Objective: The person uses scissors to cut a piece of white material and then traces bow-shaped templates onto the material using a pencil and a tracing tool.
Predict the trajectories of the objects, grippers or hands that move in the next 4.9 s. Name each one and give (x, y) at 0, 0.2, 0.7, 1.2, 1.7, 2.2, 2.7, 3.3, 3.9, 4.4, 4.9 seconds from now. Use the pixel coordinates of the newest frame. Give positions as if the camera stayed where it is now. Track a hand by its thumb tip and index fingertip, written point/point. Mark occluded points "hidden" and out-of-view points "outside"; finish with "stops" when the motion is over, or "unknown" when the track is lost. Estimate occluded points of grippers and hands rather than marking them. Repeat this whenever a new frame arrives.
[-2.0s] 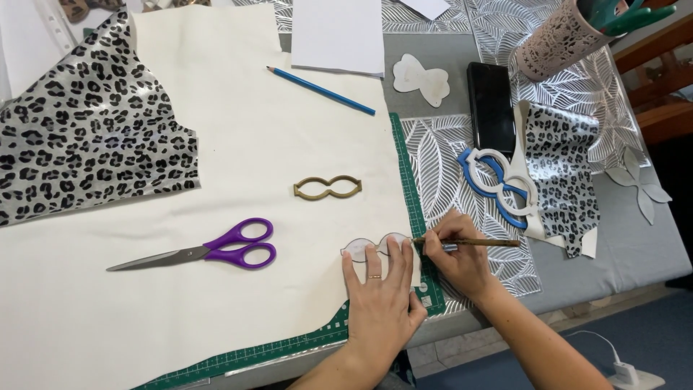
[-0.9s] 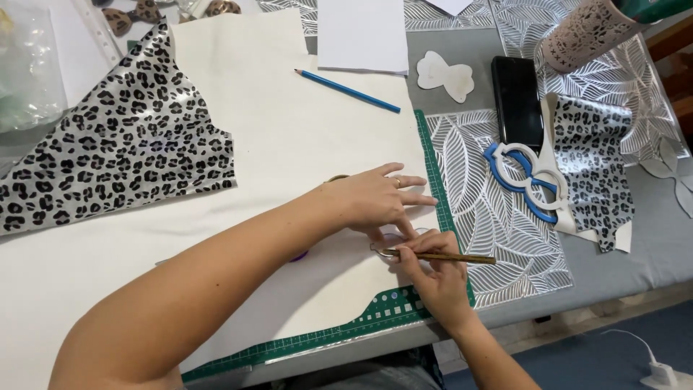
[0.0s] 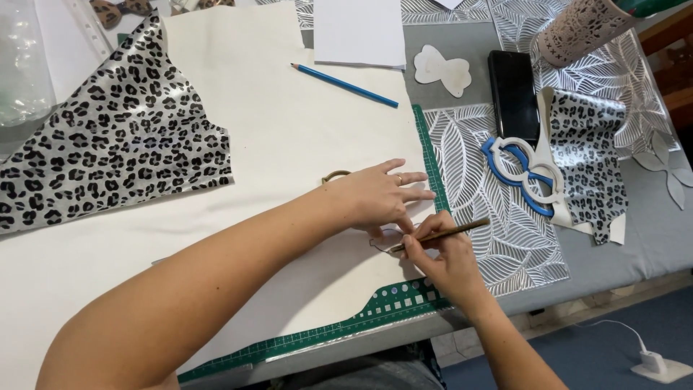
narrow white paper bow template with dark outline: (398, 238) (398, 238) (398, 238) (398, 238) (398, 238) (398, 238) (406, 236) (400, 212) stops
brown-gold tracing pen: (439, 235) (439, 221) (446, 228) (467, 213) (477, 204) (519, 220) (462, 239) (449, 208) (485, 214) (480, 220) (477, 220)
left hand: (374, 240)/(410, 235) (373, 240)/(407, 235) (373, 242)/(416, 237) (372, 243)/(423, 239) (371, 246)/(430, 238) (394, 229)/(426, 209) (388, 248)/(386, 227) (377, 205)/(369, 213) stops
right hand: (402, 240)/(415, 239) (402, 236)/(417, 230) (413, 235)/(423, 230) (431, 229)/(444, 223) (440, 218)/(455, 213) (485, 199)/(471, 189) (429, 235)/(436, 225) (420, 205)/(418, 196) (460, 204)/(439, 201) (456, 212)/(434, 209) (454, 212)/(430, 210)

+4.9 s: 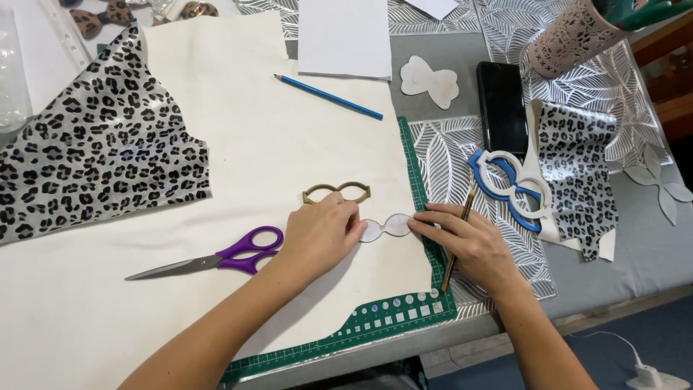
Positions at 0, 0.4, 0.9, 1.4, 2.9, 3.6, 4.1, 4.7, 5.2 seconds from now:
brown-gold tracing pen: (458, 238) (458, 238) (451, 243) (390, 214) (447, 208) (379, 209) (382, 207) (393, 211) (415, 215)
left hand: (359, 224)/(350, 229) (359, 223)/(347, 210) (416, 265)/(392, 227) (421, 271)/(394, 229) (422, 274)/(394, 232) (419, 278)/(390, 239) stops
right hand: (435, 229)/(411, 226) (435, 228)/(411, 226) (446, 229)/(409, 226) (366, 226)/(345, 219) (415, 224)/(410, 215) (347, 225)/(360, 219) (349, 222)/(360, 218) (360, 223)/(369, 218) (378, 219)/(385, 219)

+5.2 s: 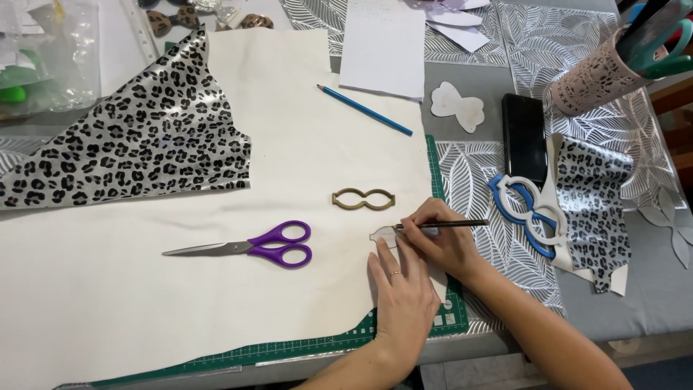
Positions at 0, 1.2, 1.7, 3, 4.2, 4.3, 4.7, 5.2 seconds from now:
brown-gold tracing pen: (441, 224) (463, 224) (482, 238) (498, 225) (436, 237) (438, 232) (446, 216) (452, 223)
left hand: (434, 287)/(413, 243) (429, 281)/(417, 237) (433, 279)/(425, 233) (389, 231)/(415, 237) (378, 235)/(407, 230) (378, 236)/(409, 229) (377, 236)/(414, 231) (377, 237)/(414, 236)
right hand: (405, 225)/(412, 225) (429, 224)/(438, 224) (446, 232)/(456, 234) (454, 220)/(472, 214) (404, 238)/(419, 237) (405, 237)/(421, 233) (412, 229)/(424, 228) (420, 233)/(431, 229)

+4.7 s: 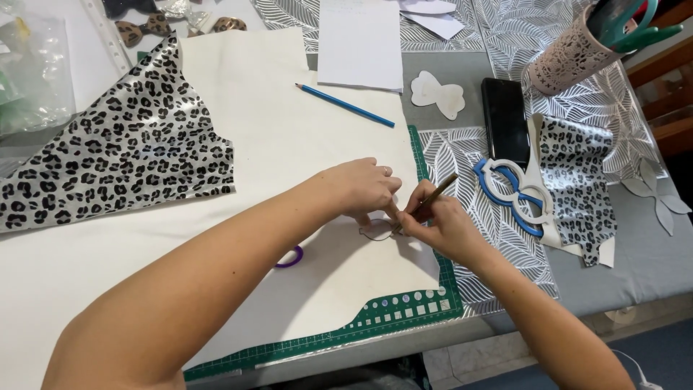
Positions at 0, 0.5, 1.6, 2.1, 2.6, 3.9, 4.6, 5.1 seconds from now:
narrow white paper bow template with dark outline: (390, 227) (390, 227) (390, 227) (390, 227) (393, 208) (386, 201) stops
brown-gold tracing pen: (427, 202) (433, 208) (452, 185) (444, 216) (437, 208) (453, 208) (444, 204) (443, 204)
left hand: (362, 228)/(398, 219) (362, 229)/(399, 225) (363, 228)/(407, 224) (348, 200)/(364, 187) (373, 212)/(363, 208) (365, 193)/(358, 198) stops
right hand: (395, 218)/(406, 215) (403, 221)/(414, 216) (426, 200)/(436, 196) (417, 230)/(412, 202) (412, 207)/(413, 198) (432, 200)/(412, 196) (412, 207)/(411, 191) (411, 207)/(410, 191)

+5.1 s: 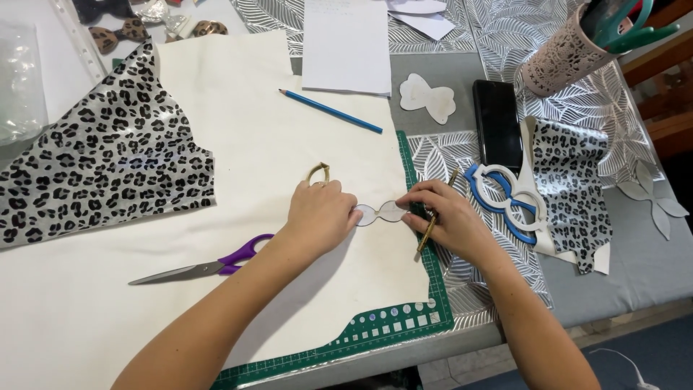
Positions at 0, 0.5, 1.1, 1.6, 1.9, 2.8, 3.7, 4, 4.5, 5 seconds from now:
brown-gold tracing pen: (435, 216) (445, 218) (438, 220) (437, 225) (431, 221) (378, 182) (384, 186) (387, 188) (405, 195) (414, 197)
left hand: (354, 210)/(346, 212) (352, 209)/(349, 208) (398, 251)/(385, 218) (415, 258)/(391, 215) (410, 257)/(391, 214) (411, 256)/(387, 222) (410, 257)/(389, 218) (408, 258)/(389, 219) (406, 256)/(390, 215) (404, 258)/(391, 223)
right hand: (402, 219)/(401, 202) (410, 220)/(405, 207) (417, 221)/(407, 219) (428, 226)/(406, 216) (424, 225)/(392, 206) (353, 196)/(363, 191) (358, 195)/(368, 193) (361, 196)/(369, 192) (378, 198)/(388, 195) (387, 201)/(395, 200)

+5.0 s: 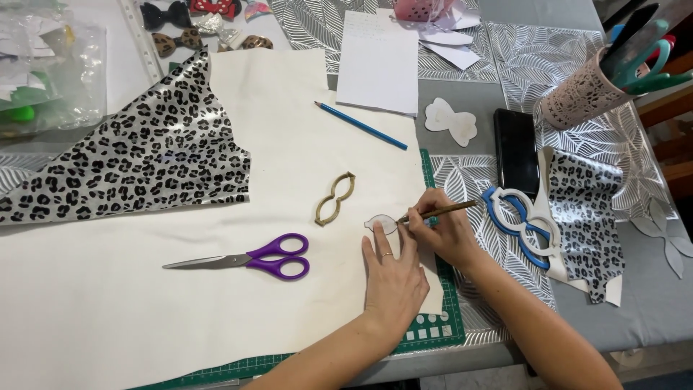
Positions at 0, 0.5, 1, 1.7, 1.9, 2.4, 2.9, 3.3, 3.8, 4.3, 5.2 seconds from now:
brown-gold tracing pen: (437, 211) (441, 206) (454, 206) (469, 217) (484, 216) (469, 214) (423, 225) (420, 228) (428, 220) (437, 210) (462, 198)
left hand: (422, 270)/(411, 235) (422, 272)/(415, 231) (421, 273)/(416, 229) (429, 267)/(416, 224) (423, 266)/(415, 229) (379, 222)/(407, 227) (374, 222)/(398, 221) (372, 221)/(396, 218) (373, 222)/(400, 217) (373, 222)/(406, 221) (374, 217)/(408, 228)
right hand: (411, 213)/(419, 212) (414, 211)/(424, 207) (425, 207)/(435, 207) (441, 214)/(451, 216) (454, 206)/(461, 212) (435, 212)/(449, 202) (391, 224)/(406, 223) (390, 226)/(405, 225) (400, 222)/(415, 221) (407, 218)/(420, 215) (435, 208)/(446, 206)

